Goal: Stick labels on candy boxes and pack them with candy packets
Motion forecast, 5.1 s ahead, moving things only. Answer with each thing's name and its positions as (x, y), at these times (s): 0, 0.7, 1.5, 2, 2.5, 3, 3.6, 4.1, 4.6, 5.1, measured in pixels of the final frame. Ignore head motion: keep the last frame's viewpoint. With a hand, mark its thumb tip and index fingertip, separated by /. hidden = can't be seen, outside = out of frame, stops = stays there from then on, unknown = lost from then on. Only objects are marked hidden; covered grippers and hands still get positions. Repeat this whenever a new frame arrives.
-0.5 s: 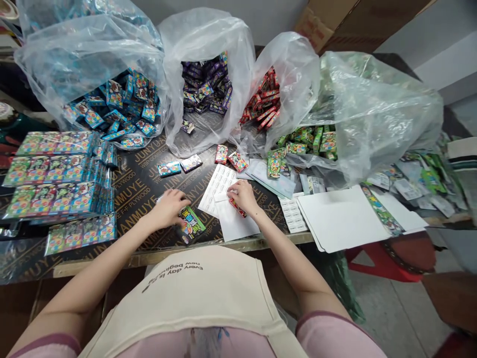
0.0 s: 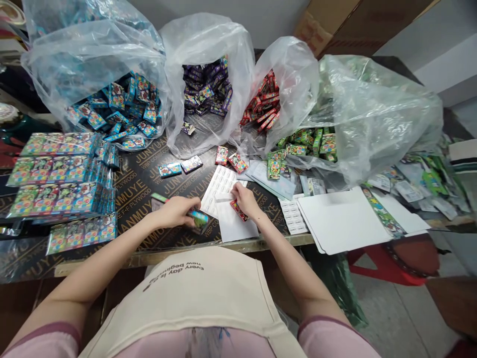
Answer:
clear printed candy box: (191, 213) (185, 226) (185, 228) (183, 229) (153, 232) (83, 235) (67, 237) (63, 256) stops
clear printed candy box: hidden hidden hidden hidden hidden hidden (263, 173) (271, 180) (213, 224) (185, 241)
left hand: (194, 222)/(198, 210) (186, 203)/(187, 200) (188, 207)/(189, 209) (194, 205)/(185, 207) (151, 236)/(162, 223) (105, 245)/(105, 227) (112, 235)/(97, 221) (139, 218)/(112, 201) (101, 204)/(68, 194) (208, 266)/(177, 213)
right hand: (235, 192)/(233, 193) (198, 199)/(200, 186) (187, 201)/(197, 201) (185, 203)/(196, 201) (201, 185)/(201, 180) (202, 188)/(200, 186) (261, 183)/(265, 176) (287, 189)/(285, 182) (228, 227)/(235, 214) (195, 250)/(194, 249)

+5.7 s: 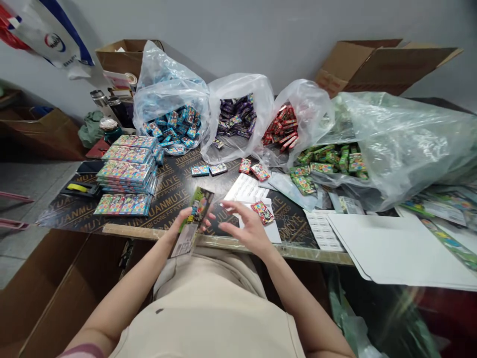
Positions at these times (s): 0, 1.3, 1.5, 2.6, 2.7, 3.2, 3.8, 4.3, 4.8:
clear printed candy box: (193, 221) (205, 208) (214, 201) (219, 212) (220, 213) (218, 215) (219, 215) (194, 198) (186, 209)
left hand: (191, 207)/(210, 210) (199, 195)/(200, 203) (209, 208)/(209, 207) (212, 193)/(215, 198) (214, 196)/(215, 194) (215, 203)/(214, 202) (215, 207)/(216, 212) (173, 187)/(173, 182) (180, 180)/(180, 181)
right hand: (221, 225)/(218, 207) (209, 225)/(207, 220) (215, 217)/(215, 212) (231, 193)/(228, 193) (232, 193)/(229, 189) (229, 201)/(225, 200) (233, 211)/(228, 203) (212, 175)/(215, 162) (193, 179)/(192, 163)

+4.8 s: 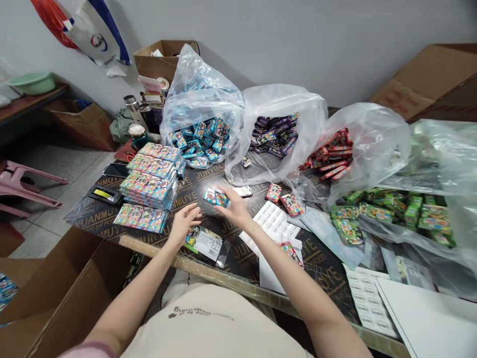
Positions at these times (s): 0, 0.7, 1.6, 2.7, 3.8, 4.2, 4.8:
clear printed candy box: (203, 243) (197, 237) (210, 214) (205, 210) stops
blue candy packet: (216, 197) (253, 225) (236, 217) (232, 213) hidden hidden hidden
purple candy packet: (242, 192) (242, 192) (242, 192) (242, 192) (242, 192) (240, 194) (239, 209)
left hand: (202, 209)/(200, 205) (200, 256)/(223, 239) (215, 229)/(219, 193) (213, 225)/(226, 200) (215, 223)/(220, 198) (227, 208)/(221, 198) (228, 220)/(223, 195)
right hand: (214, 206)/(215, 187) (251, 235)/(254, 214) (237, 231)/(236, 205) (232, 226)/(232, 201) (229, 210)/(228, 209) (230, 199)/(241, 179) (236, 220)/(240, 195)

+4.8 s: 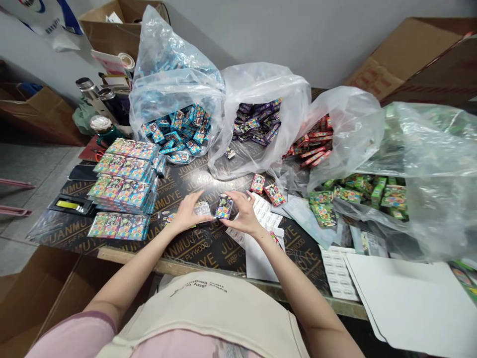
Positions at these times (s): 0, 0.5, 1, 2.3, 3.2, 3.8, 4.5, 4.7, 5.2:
clear printed candy box: (188, 215) (195, 215) (194, 216) (199, 216) (196, 218) (190, 218) (193, 216) (194, 217) (208, 216)
purple candy packet: (224, 207) (218, 215) hidden hidden hidden hidden hidden hidden hidden
red candy packet: (258, 184) (258, 184) (259, 183) (224, 217) hidden hidden hidden hidden hidden
green candy packet: (323, 215) (323, 215) (323, 215) (323, 215) (320, 211) (237, 222) (231, 212) (226, 213) (231, 213)
left hand: (213, 220)/(206, 193) (201, 226)/(203, 193) (201, 226)/(207, 198) (203, 228)/(206, 195) (225, 221)/(225, 204) (237, 230)/(233, 228) (213, 228)/(215, 200) (203, 227)/(211, 195) (214, 225)/(216, 193)
right hand: (221, 219)/(223, 193) (215, 230)/(217, 195) (252, 191)/(256, 171) (219, 232)/(219, 198) (304, 210)/(326, 199) (233, 226)/(233, 216) (231, 223)/(231, 200) (226, 225)/(227, 202) (229, 222)/(233, 201)

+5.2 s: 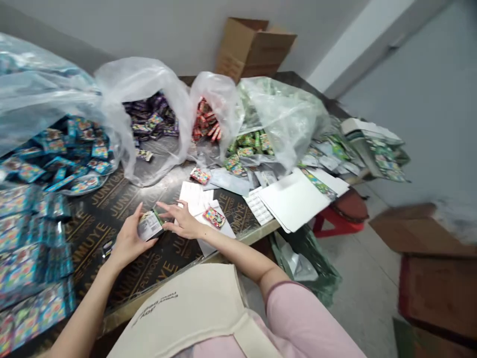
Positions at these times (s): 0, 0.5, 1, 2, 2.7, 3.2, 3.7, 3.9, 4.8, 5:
clear printed candy box: (142, 231) (158, 229) (149, 233) (154, 252) (162, 249) (162, 250) (162, 249) (158, 253) (159, 252) (157, 248)
left hand: (154, 234)/(140, 203) (164, 234)/(155, 219) (147, 246)/(136, 228) (146, 226)/(147, 228) (154, 227)/(160, 226) (154, 225)/(163, 222) (154, 225)/(156, 226) (153, 227)/(155, 228) (157, 224)/(158, 224) (146, 224)/(151, 220)
right hand: (163, 224)/(158, 202) (176, 226)/(171, 221) (163, 233)/(160, 224) (163, 217)/(160, 218) (182, 212)/(176, 207) (205, 206)/(204, 209) (175, 206)/(179, 206) (155, 221)/(159, 222) (154, 220)/(156, 218) (179, 195)/(179, 188)

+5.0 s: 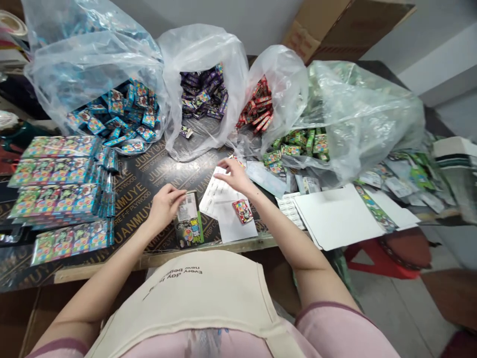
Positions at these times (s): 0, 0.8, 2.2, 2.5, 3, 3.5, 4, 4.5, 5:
clear printed candy box: (189, 220) (180, 205) (190, 225) stops
left hand: (182, 195)/(186, 193) (190, 210)/(196, 196) (186, 204)/(186, 201) (180, 204)/(184, 200) (183, 203)/(183, 199) (187, 206)/(186, 210) (188, 205)/(191, 203) (188, 203)/(184, 205) (187, 205)/(184, 208)
right hand: (215, 178)/(216, 170) (243, 193)/(240, 193) (197, 198)/(201, 187) (200, 195)/(206, 185) (200, 197)/(205, 188) (202, 200)/(204, 193) (204, 189)/(206, 188) (183, 200)/(192, 199) (191, 187)/(192, 187)

